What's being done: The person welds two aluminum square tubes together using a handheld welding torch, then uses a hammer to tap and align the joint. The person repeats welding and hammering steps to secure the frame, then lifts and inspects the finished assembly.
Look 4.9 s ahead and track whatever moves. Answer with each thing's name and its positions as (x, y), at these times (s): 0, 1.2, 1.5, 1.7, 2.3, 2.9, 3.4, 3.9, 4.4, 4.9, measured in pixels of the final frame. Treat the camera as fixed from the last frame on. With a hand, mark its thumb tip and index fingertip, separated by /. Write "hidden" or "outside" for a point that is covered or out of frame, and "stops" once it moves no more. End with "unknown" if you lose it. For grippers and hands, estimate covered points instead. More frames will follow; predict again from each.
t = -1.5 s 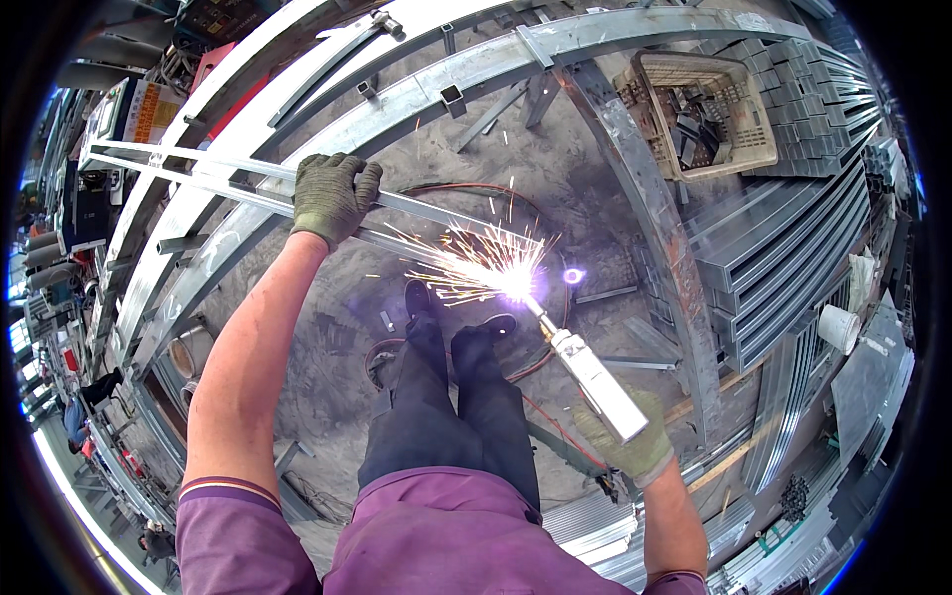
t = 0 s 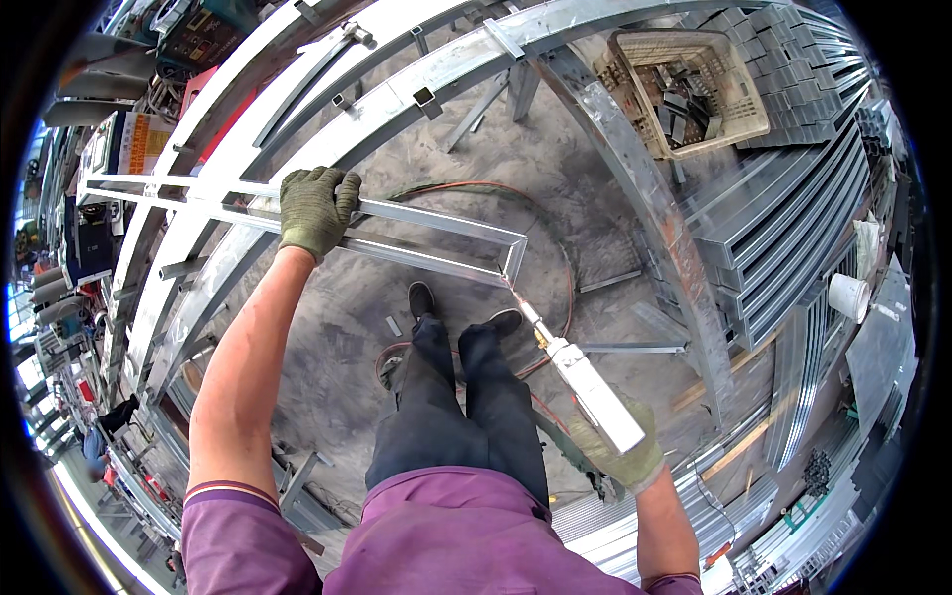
long rectangular metal tube frame: (265, 205) (268, 203) (279, 208) (274, 207) (276, 165) (255, 166) (272, 177) (290, 182) stops
handheld welding torch: (589, 387) (592, 392) (586, 393) (577, 396) (573, 381) (581, 357) (581, 351) (560, 351) (558, 343) (549, 339)
left hand: (357, 182)/(345, 185) (358, 180)/(348, 179) (385, 282)/(383, 192) (379, 261)/(382, 193) (379, 213)/(390, 155) (397, 200)/(400, 149) (391, 176)/(367, 178) (384, 157)/(367, 172) stops
right hand: (572, 422)/(575, 397) (578, 423)/(588, 407) (567, 426)/(577, 413) (557, 423)/(569, 408) (546, 409)/(561, 390) (554, 389)/(561, 375) (553, 386)/(564, 366) (524, 376)/(536, 359) (521, 363)/(530, 351) (511, 361)/(524, 350)

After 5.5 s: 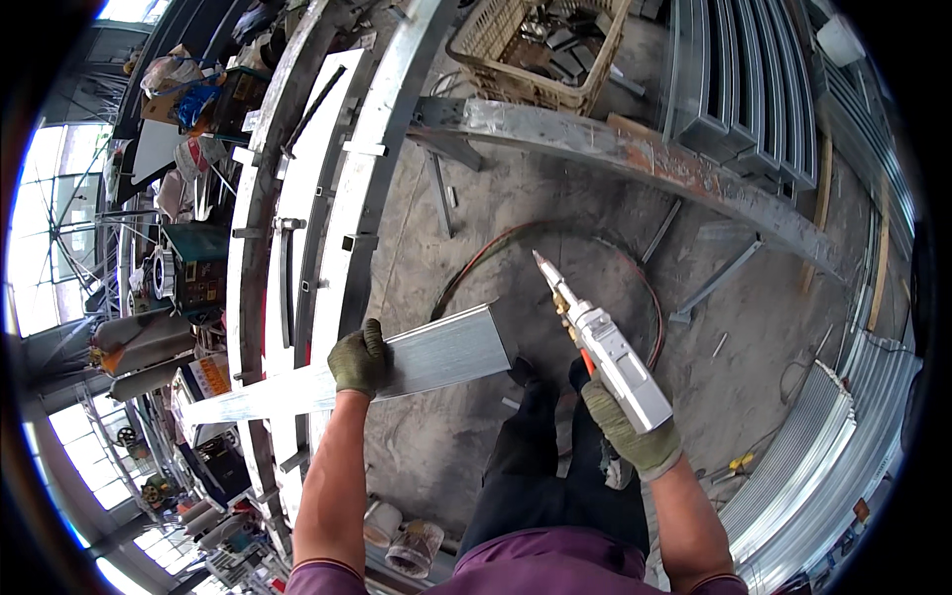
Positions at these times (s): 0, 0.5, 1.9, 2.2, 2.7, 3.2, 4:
handheld welding torch: (614, 361) (608, 359) (574, 396) (583, 389) (592, 376) (588, 378) (585, 386)
left hand: (371, 321)/(371, 347) (373, 327)/(371, 353) (378, 310)/(379, 336) (381, 309)/(381, 335) (383, 312)/(384, 336) (384, 313)/(385, 338) (416, 377)/(388, 341)
right hand: (585, 395)/(596, 378) (586, 400)/(591, 379) (555, 426)/(559, 404) (560, 422)/(565, 402) (570, 412)/(575, 394) (565, 412)/(571, 394) (561, 418)/(568, 392)

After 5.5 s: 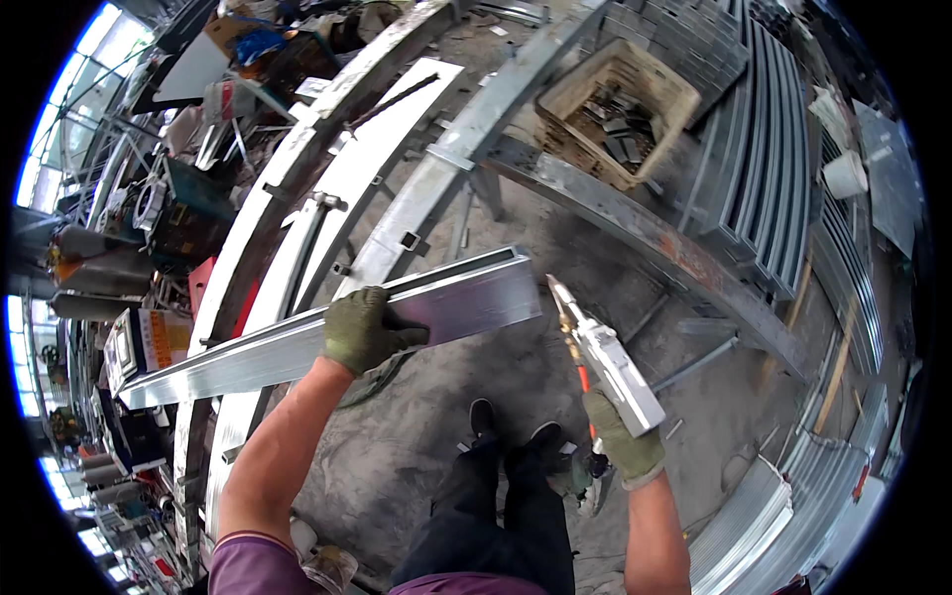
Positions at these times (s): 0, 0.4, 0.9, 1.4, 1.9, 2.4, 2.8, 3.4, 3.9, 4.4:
long rectangular metal tube frame: (309, 342) (306, 317) (308, 314) (306, 316) (309, 314) (279, 334) (284, 352) (313, 348) (318, 321) (334, 304)
handheld welding torch: (614, 372) (621, 367) (664, 300) (676, 180) (654, 171) (651, 155) stops
ball-peen hammer with metal handle: (306, 250) (306, 250) (306, 250) (306, 250) (306, 250) (306, 250) (311, 257) (322, 242) (571, 170) (605, 261)
left hand: (422, 335)/(387, 313) (424, 298)/(384, 272) (421, 296)/(380, 273) (402, 316)/(369, 289) (412, 320)/(378, 286) (431, 311)/(389, 283) (448, 297)/(437, 286) (443, 322)/(431, 305) (420, 328)/(398, 305) (442, 291)/(430, 267)
right hand: (590, 404)/(594, 382) (594, 396)/(598, 393) (639, 324)/(641, 322) (656, 187)/(662, 193) (638, 198)/(644, 198) (550, 160)/(553, 147) (315, 240)/(350, 254) (317, 214)/(333, 224) (573, 148)/(561, 168) (602, 246)/(582, 271)

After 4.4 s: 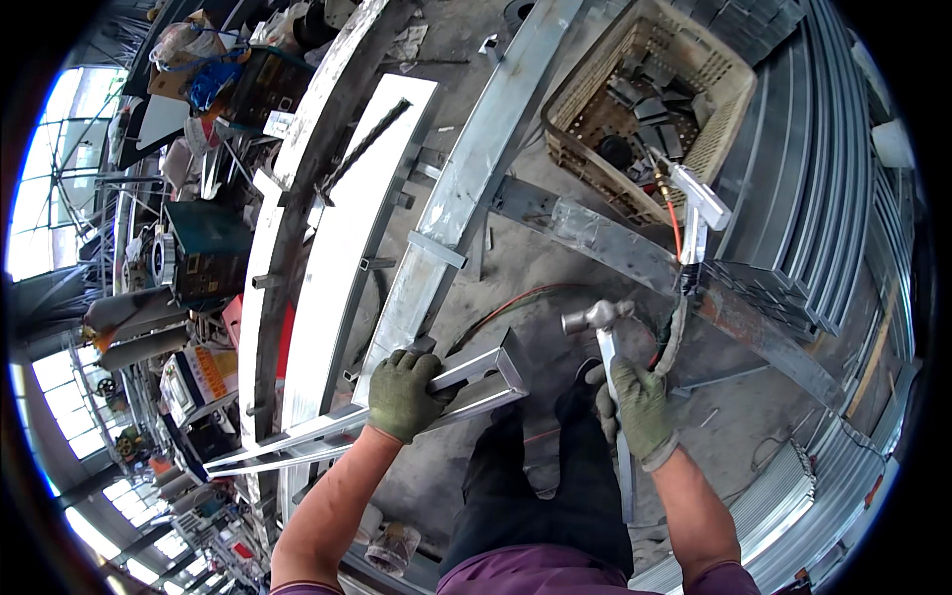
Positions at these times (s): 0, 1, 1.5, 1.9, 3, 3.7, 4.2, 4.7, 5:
long rectangular metal tube frame: (351, 427) (353, 421) (357, 430) (359, 431) (358, 438) (355, 442) (363, 441) (364, 434) (372, 417)
ball-peen hammer with metal handle: (614, 394) (590, 382) (547, 296) (545, 302) (551, 305) (569, 322) (599, 462) (561, 448) (580, 466)
left hand: (452, 387)/(437, 366) (447, 407)/(432, 378) (445, 397)/(435, 377) (448, 399)/(437, 380) (445, 408)/(437, 382) (450, 401)/(435, 375) (453, 430)/(422, 378) (442, 421)/(420, 371) (439, 422)/(422, 357)
right hand: (618, 361)/(594, 383) (568, 352)/(567, 375) (543, 302)/(549, 298) (544, 309)/(574, 311) (540, 308)/(554, 315) (559, 330)/(569, 333) (602, 419)/(583, 442) (555, 408)/(547, 420) (580, 422)/(562, 441)

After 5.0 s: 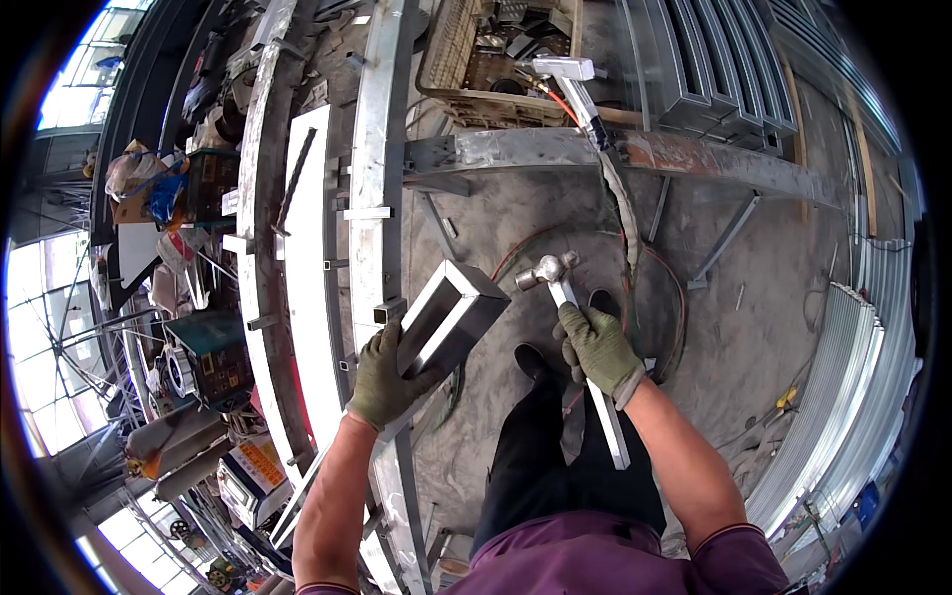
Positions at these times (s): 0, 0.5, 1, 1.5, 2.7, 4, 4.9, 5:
long rectangular metal tube frame: (372, 390) (350, 404) (358, 405) (359, 406) (363, 410) (353, 428) (361, 406) (355, 407)
ball-peen hammer with metal handle: (585, 350) (562, 351) (571, 339) (559, 292) (508, 305) (349, 226) (304, 256) (304, 256)
left hand: (438, 374)/(397, 317) (390, 330)/(385, 324) (405, 326)/(401, 332) (410, 327)/(406, 336) (414, 324)/(409, 335) (431, 317)/(424, 337) (442, 337)/(418, 347) (451, 345)/(416, 338)
right hand: (562, 306)/(559, 338) (534, 312)/(537, 338) (546, 287)/(549, 323) (541, 248)/(538, 286) (501, 308)/(533, 304) (361, 237)/(370, 244) (529, 136)/(535, 130) (601, 123)/(611, 114)

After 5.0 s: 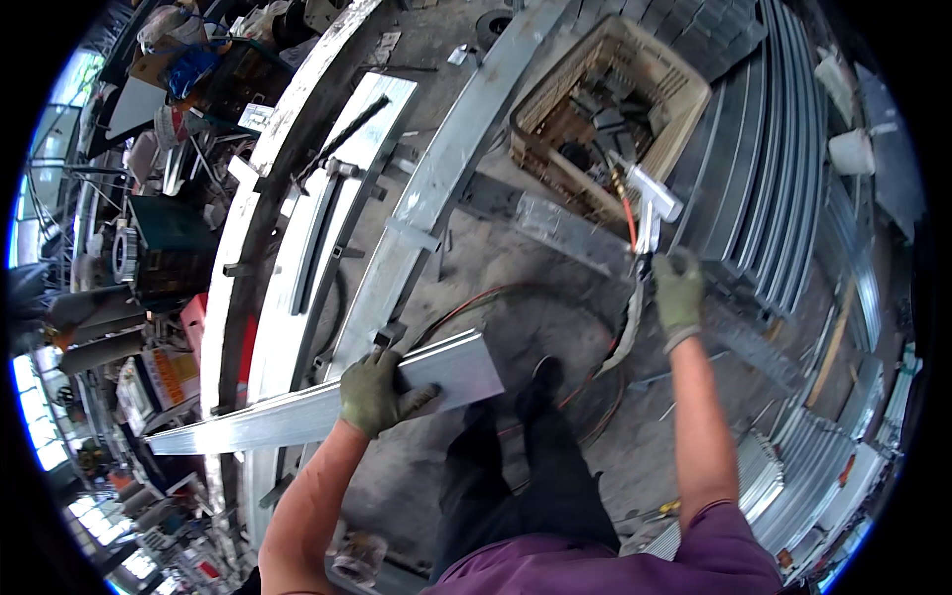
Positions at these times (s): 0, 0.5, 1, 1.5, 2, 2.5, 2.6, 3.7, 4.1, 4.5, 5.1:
handheld welding torch: (652, 192) (644, 187) (668, 284) (621, 393) (586, 395) (583, 397) (582, 395) (582, 394) (582, 394) stops
left hand: (435, 390)/(399, 365) (407, 367)/(388, 368) (376, 352)/(370, 366) (386, 348)/(377, 367) (392, 348)/(385, 367) stops
right hand: (652, 255)/(663, 248) (623, 213)/(630, 216) (648, 318)/(650, 303) (604, 437)/(605, 407) (570, 440)/(573, 412) (568, 435)/(570, 414) (569, 433)/(569, 415) (569, 434)/(571, 407) (570, 437)/(573, 409) stops

